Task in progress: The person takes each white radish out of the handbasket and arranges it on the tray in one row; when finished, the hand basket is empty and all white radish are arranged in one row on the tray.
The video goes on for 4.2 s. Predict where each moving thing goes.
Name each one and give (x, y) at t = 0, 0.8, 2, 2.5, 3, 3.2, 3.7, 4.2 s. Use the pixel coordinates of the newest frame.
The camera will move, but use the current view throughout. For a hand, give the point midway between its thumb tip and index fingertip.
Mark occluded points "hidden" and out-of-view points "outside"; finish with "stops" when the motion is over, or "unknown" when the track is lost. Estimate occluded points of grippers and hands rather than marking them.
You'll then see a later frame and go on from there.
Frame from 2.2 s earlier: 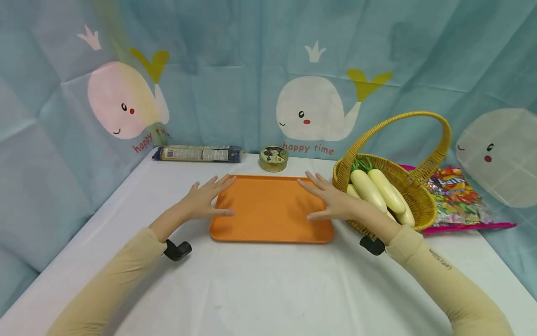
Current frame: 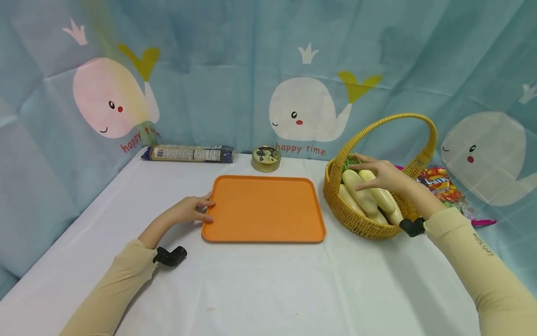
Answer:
white radish with green top: (359, 191) (359, 191) (359, 193) (358, 192) (359, 191) (361, 189) (365, 188) (368, 184)
right hand: (349, 179) (343, 177) (339, 181) (340, 180) (342, 178) (344, 176) (349, 172) (354, 167)

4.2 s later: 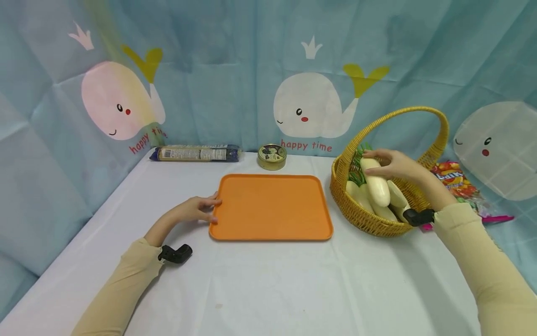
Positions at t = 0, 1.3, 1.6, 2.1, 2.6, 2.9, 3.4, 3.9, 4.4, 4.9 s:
white radish with green top: (375, 181) (382, 197) (387, 204) (391, 221) (386, 240) (374, 239) (337, 216) (301, 205) (272, 197) (246, 202)
right hand: (361, 164) (373, 176) (376, 183) (378, 201) (370, 220) (357, 218) (322, 199) (288, 186) (260, 179) (235, 182)

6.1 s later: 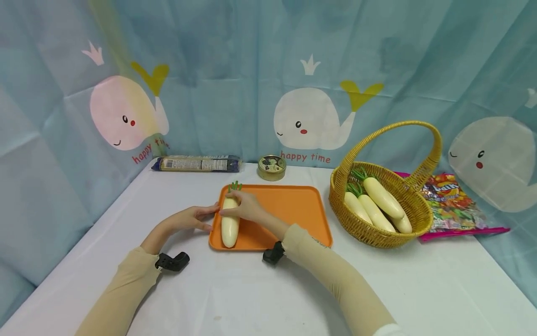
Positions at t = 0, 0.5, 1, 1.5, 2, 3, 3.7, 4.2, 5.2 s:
right hand: (215, 204) (217, 204) (217, 203) (218, 204) (239, 194) (340, 192) (377, 161) (368, 173) (365, 186)

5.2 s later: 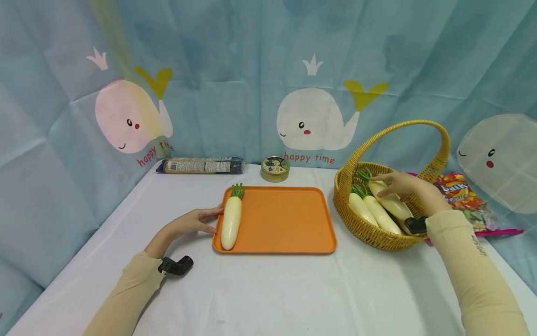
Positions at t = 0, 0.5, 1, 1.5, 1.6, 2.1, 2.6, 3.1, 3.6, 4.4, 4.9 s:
white radish with green top: (390, 201) (390, 201) (389, 201) (388, 198) (388, 199) (387, 197) (384, 196) (384, 198) (386, 209) (404, 239) (382, 246)
right hand: (370, 187) (369, 192) (372, 194) (373, 191) (373, 190) (378, 184) (383, 181) (387, 180) (390, 189) (399, 219) (373, 233)

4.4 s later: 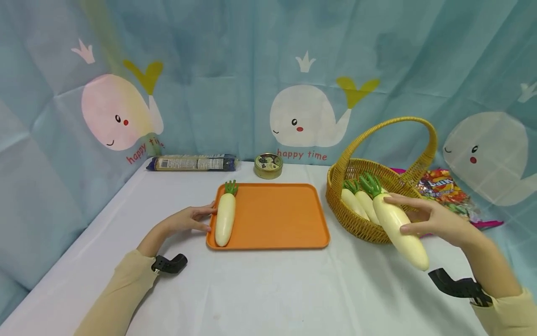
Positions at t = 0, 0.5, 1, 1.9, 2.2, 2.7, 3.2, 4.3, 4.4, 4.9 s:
white radish with green top: (400, 231) (379, 242) (328, 225) (269, 212) (260, 209) (255, 213) (253, 217) (248, 221) stops
right hand: (390, 214) (366, 228) (315, 214) (256, 198) (249, 196) (243, 199) (240, 206) (234, 208) stops

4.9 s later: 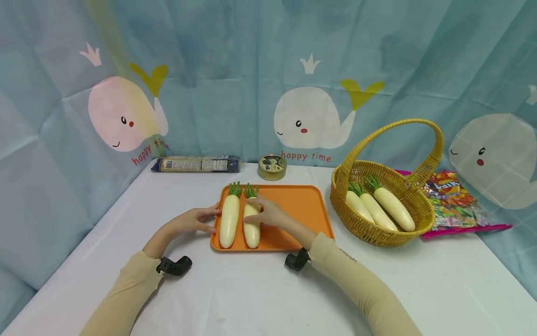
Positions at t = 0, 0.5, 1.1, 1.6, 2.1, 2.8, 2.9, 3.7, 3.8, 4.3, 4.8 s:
right hand: (238, 210) (245, 210) (266, 205) (308, 204) (351, 194) (349, 171) (349, 172) (344, 193) (343, 194) (341, 199) (344, 204)

